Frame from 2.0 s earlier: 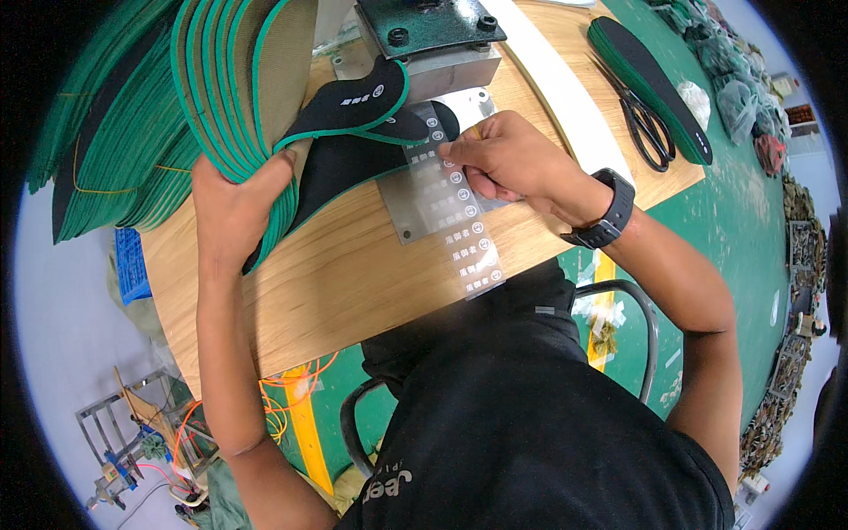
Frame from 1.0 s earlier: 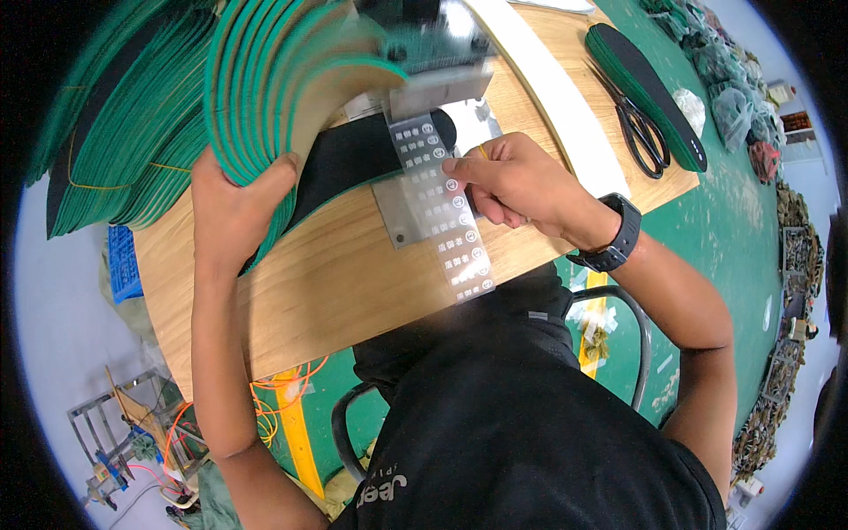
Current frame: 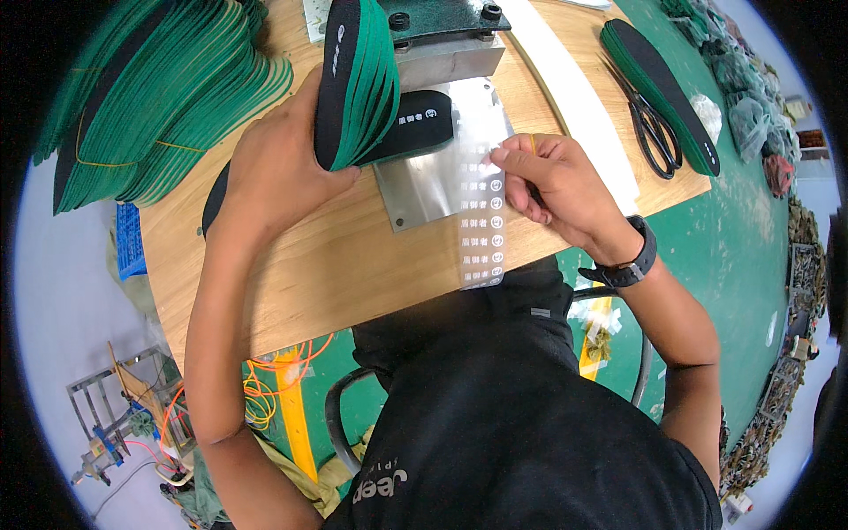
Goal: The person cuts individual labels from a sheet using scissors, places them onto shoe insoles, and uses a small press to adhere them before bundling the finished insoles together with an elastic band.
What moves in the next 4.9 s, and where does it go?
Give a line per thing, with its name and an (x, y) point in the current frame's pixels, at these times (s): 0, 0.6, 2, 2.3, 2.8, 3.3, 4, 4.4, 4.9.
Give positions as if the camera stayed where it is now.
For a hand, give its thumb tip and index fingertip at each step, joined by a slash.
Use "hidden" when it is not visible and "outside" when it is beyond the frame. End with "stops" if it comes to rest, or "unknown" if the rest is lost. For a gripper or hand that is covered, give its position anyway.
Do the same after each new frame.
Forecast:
stack of green and black insoles: (342, 126) (253, 124) (269, 124) (275, 119) (277, 123) (291, 118) (289, 136) (277, 180) (274, 164)
stack of green and black insoles: (661, 93) (661, 93) (661, 93) (661, 93) (661, 93) (661, 93) (661, 93) (661, 93) (684, 103)
clear strip of printed labels: (481, 199) (446, 197) (444, 200) (447, 206) (447, 196) (450, 197) (494, 190) (532, 141) (524, 111)
left hand: (340, 165)/(321, 70) (262, 143)/(250, 121) (278, 142)/(267, 126) (281, 144)/(270, 127) (282, 137)/(270, 120) (291, 138)/(283, 107) (288, 178)/(262, 118) (254, 221)/(232, 148) (243, 223)/(202, 168)
right hand: (498, 152)/(493, 170) (449, 151)/(465, 174) (439, 147)/(462, 174) (438, 148)/(460, 175) (447, 146)/(466, 176) (447, 150)/(461, 176) (491, 128)/(495, 150) outside (662, 95)/(667, 98)

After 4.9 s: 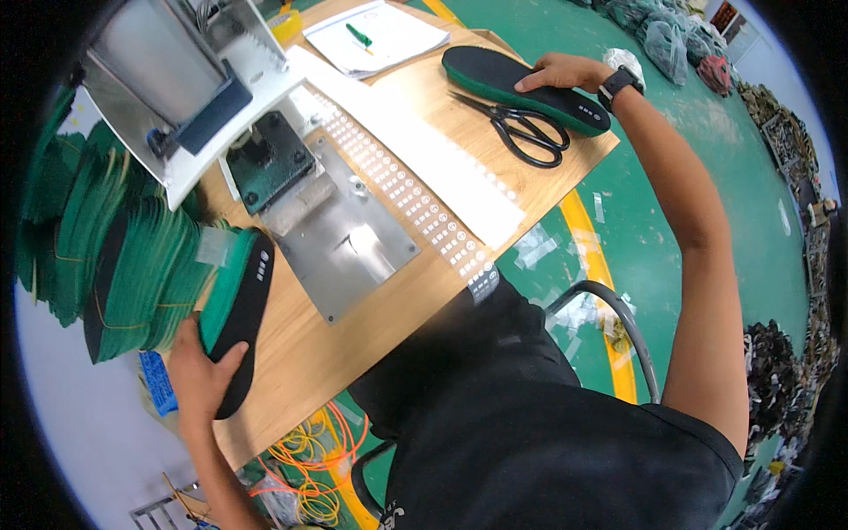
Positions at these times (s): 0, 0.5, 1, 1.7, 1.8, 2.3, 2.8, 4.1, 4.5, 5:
stack of green and black insoles: (238, 305) (246, 305) (167, 341) (265, 341) (264, 336) (298, 475) (364, 523) (330, 275) (378, 230) (453, 202)
stack of green and black insoles: (523, 89) (544, 97) (238, 379) hidden hidden hidden hidden hidden hidden hidden
yellow rubber band: hidden hidden hidden (218, 327) (211, 321) (216, 452) (301, 500) (385, 369) (420, 378) (473, 332)
left hand: (232, 351)/(192, 320) (228, 373)/(196, 336) (215, 385)/(190, 371) (259, 432)/(169, 392) (257, 431)/(171, 385) (190, 454)/(195, 424) (284, 461)/(289, 449) (395, 446)/(375, 432) (429, 391)/(292, 301) (492, 334)/(384, 240)
right hand: (519, 90)/(534, 86) (516, 91)/(531, 64) (189, 389)/(194, 346) (276, 380)/(195, 339) (270, 383)/(189, 334) (310, 512)/(207, 472) outside/(279, 527) (364, 408)/(355, 203) (443, 348)/(480, 145) (561, 300)/(496, 207)

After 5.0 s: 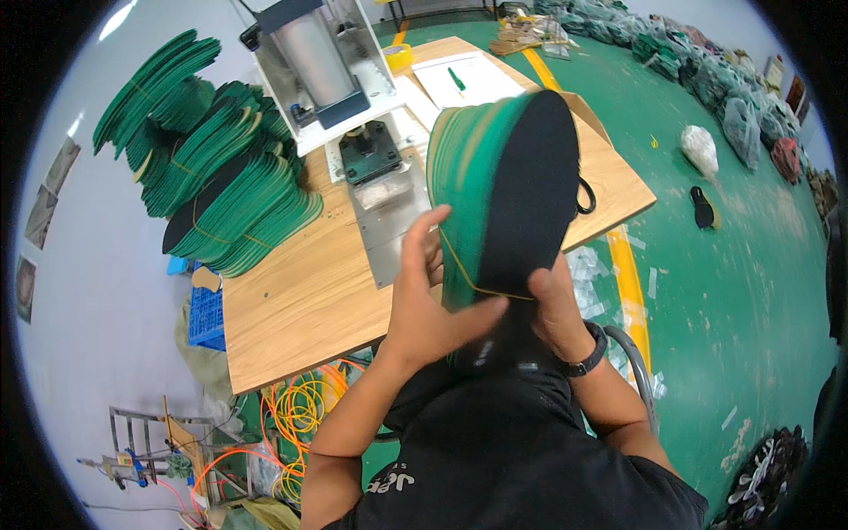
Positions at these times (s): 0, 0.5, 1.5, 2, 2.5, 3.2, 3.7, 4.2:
stack of green and black insoles: (504, 219) (476, 249) (718, 219) (667, 226) stops
yellow rubber band: (484, 289) (502, 308) hidden hidden hidden hidden hidden hidden
stack of unlabelled green and black insoles: (228, 205) (228, 205) (228, 205) (217, 224) (294, 292) (314, 310) (325, 303) (330, 301)
left hand: (499, 300)/(439, 208) (473, 296)/(458, 263) (261, 281)/(265, 273) (161, 255)/(162, 243) (243, 311)/(244, 277) (298, 331)/(265, 289) (299, 334)/(282, 306) (293, 349)/(268, 303)
right hand: (545, 265)/(523, 212) (558, 257)/(514, 247) (713, 198)/(725, 192) (413, 259)/(409, 200) (288, 286)/(293, 266) (311, 377)/(322, 286) (333, 349)/(313, 271) (332, 342)/(328, 281)

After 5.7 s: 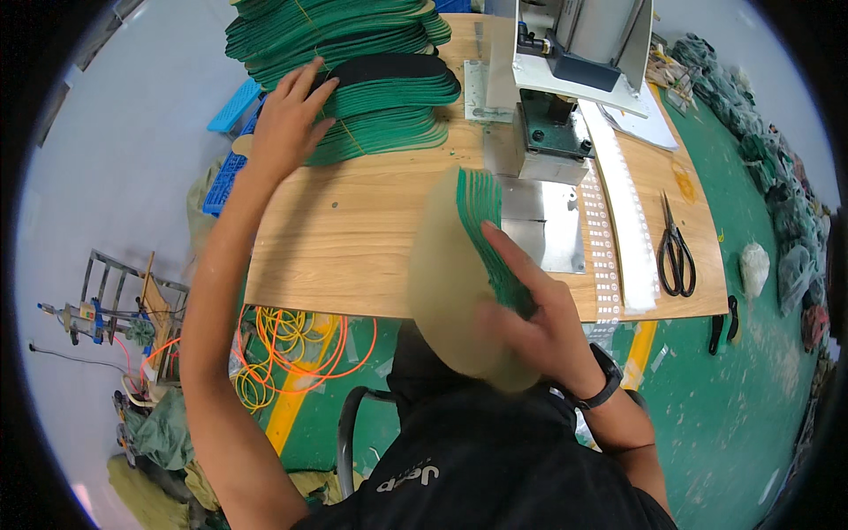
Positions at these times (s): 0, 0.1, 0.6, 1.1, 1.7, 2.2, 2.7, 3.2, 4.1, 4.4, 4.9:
stack of unlabelled green and black insoles: (470, 272) (463, 247) (416, 254) (416, 248) (444, 258) (452, 261) (458, 265) (467, 267) (476, 268) (477, 268) (471, 257)
left hand: (343, 121)/(341, 77) (414, 256)/(401, 179) (352, 318)/(343, 243) (368, 287)/(351, 206) (375, 287)/(351, 215) (384, 292)/(359, 228) (380, 288)/(359, 226) (367, 244)/(357, 206) (397, 300)/(383, 215) (392, 306)/(377, 201) (386, 287)/(362, 183)
right hand: (481, 312)/(490, 230) (465, 273)/(485, 212) (453, 274)/(428, 209) (492, 276)/(479, 204) (504, 278)/(518, 212) (523, 296)/(538, 221) (541, 288)/(548, 230) (559, 268)/(566, 233) (558, 299)/(571, 236) (561, 298)/(581, 236) (552, 282)/(567, 225)

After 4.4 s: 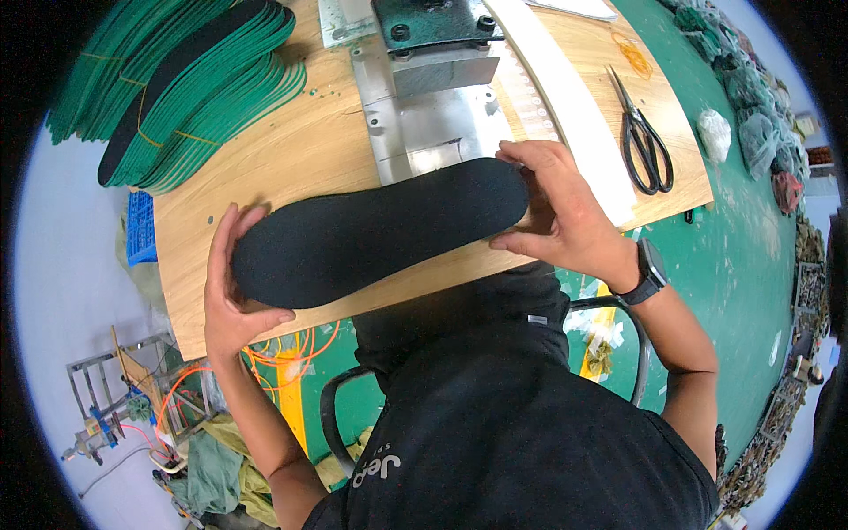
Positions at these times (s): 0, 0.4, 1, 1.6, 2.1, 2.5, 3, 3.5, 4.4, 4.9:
clear strip of printed labels: (523, 103) (523, 103) (523, 103) (523, 103) (523, 103) (523, 103) (578, 198) (494, 247) (394, 196) (402, 202)
stack of unlabelled green and black insoles: (380, 233) (371, 219) (355, 162) (347, 134) (341, 136) stops
left hand: (301, 321)/(236, 205) (291, 294)/(213, 193) (272, 237)/(218, 156) (260, 195)/(217, 139) (258, 198)/(213, 142) (251, 204)/(208, 151) (346, 229)/(356, 223) (468, 243)/(469, 240) (265, 80)/(276, 97) (355, 152)/(359, 127)
right hand: (502, 237)/(507, 150) (486, 217)/(483, 139) (463, 167)/(472, 99) (461, 132)/(473, 83) (456, 126)/(468, 81) (479, 131)/(484, 82) (565, 195)/(567, 185) (523, 323)/(523, 296) (391, 172)/(389, 207) (395, 149)/(391, 183)

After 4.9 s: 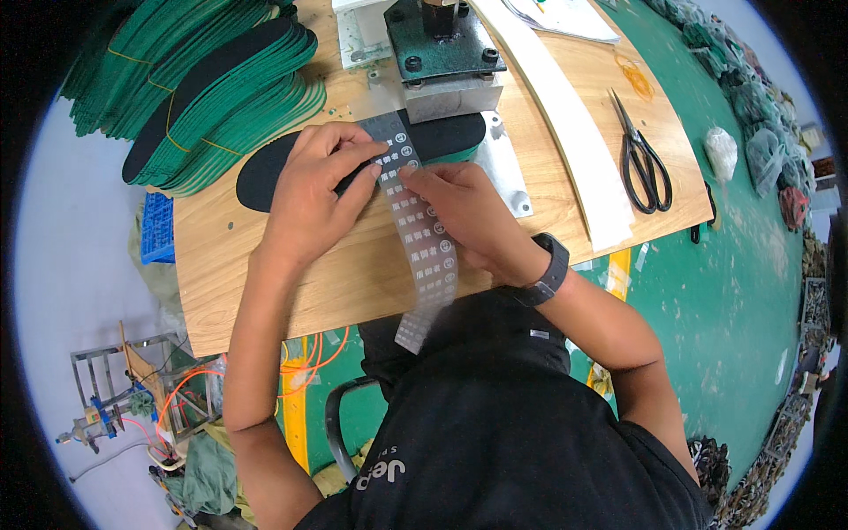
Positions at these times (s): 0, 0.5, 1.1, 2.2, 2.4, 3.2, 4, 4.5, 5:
clear strip of printed labels: (415, 219) (458, 215) (459, 210) (502, 215) (471, 211) (466, 211) (471, 208) (465, 213) (461, 212)
left hand: (372, 170)/(377, 147) (392, 175)/(369, 113) (396, 174)/(368, 114) (334, 142)/(344, 125) (330, 143)/(342, 128) (379, 164)/(357, 110) (322, 137)/(325, 136) (344, 151)/(342, 132) (382, 180)/(368, 116)
right hand: (409, 170)/(404, 200) (459, 152)/(450, 177) (460, 150)/(448, 176) (504, 168)/(493, 181) (473, 156)/(464, 171) (459, 152)/(452, 174) (464, 150)/(452, 170) (457, 147)/(446, 173) (471, 146)/(467, 175)

